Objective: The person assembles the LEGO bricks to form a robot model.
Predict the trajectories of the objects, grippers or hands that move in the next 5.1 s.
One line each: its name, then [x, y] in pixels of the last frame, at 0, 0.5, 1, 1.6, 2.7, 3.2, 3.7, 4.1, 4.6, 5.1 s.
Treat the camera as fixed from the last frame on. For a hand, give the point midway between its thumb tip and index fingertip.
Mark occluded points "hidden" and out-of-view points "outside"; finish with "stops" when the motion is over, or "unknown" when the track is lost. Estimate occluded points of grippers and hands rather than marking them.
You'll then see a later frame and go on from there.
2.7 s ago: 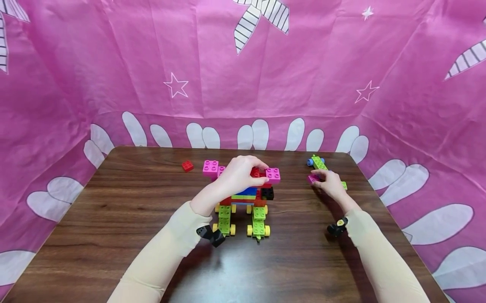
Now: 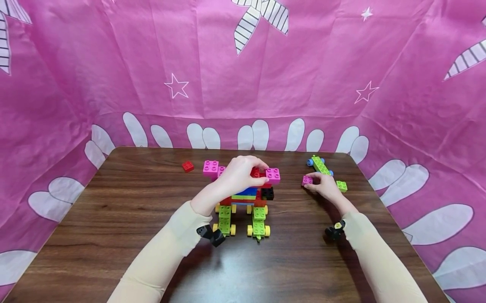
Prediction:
small pink square brick: [308, 180] [299, 167] [293, 161] [285, 165] [282, 169] stops
right hand: [312, 181] [304, 168] [295, 162] [287, 167] [283, 171] stops

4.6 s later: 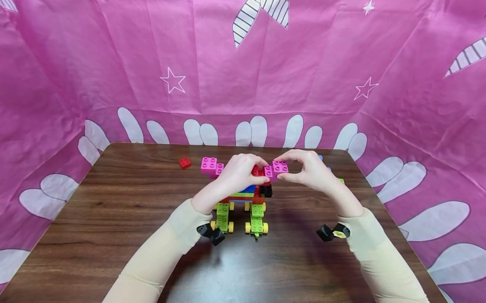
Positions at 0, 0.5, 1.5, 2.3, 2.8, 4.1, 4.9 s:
left hand: [274, 174] [274, 174] [273, 166] [204, 134] [192, 145] [189, 162] [185, 158]

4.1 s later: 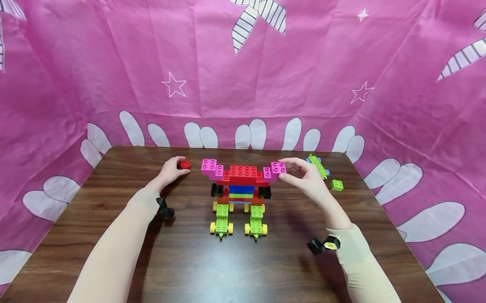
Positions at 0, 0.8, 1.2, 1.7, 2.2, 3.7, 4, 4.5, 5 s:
small red square brick: [185, 165] [182, 160] [186, 146] [207, 135] [228, 138] [247, 160] [247, 162] [246, 166] [245, 166]
left hand: [189, 164] [186, 160] [192, 146] [212, 134] [234, 138] [251, 159] [249, 161] [247, 166] [247, 166]
right hand: [285, 170] [285, 169] [285, 168] [282, 159] [273, 148] [256, 162] [255, 163] [253, 168] [253, 168]

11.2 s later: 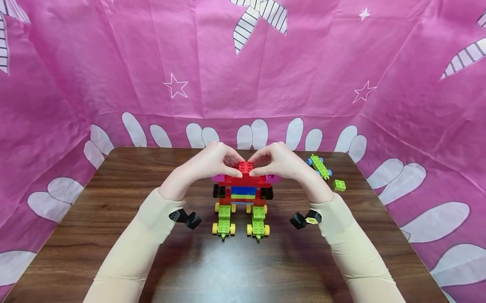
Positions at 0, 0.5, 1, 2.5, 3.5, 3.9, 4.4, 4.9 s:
small lime green square brick: [339, 185] [339, 185] [339, 185] [339, 185] [340, 185] [340, 185] [341, 177] [326, 159]
right hand: [253, 170] [255, 166] [282, 150] [344, 179] [347, 185] [348, 185] [349, 177] [332, 159]

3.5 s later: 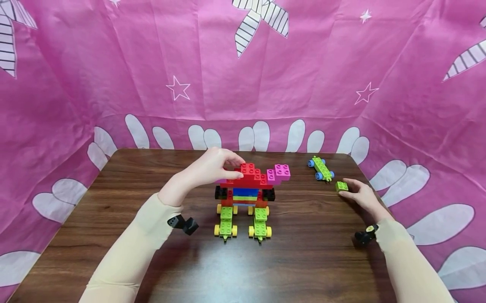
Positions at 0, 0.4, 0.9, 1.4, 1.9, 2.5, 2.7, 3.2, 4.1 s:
small lime green square brick: [342, 187] [342, 187] [343, 179] [327, 161] [301, 148] [264, 152] [258, 156] [254, 163] [250, 165]
right hand: [349, 186] [350, 187] [351, 179] [333, 161] [306, 147] [268, 150] [262, 154] [256, 161] [256, 164]

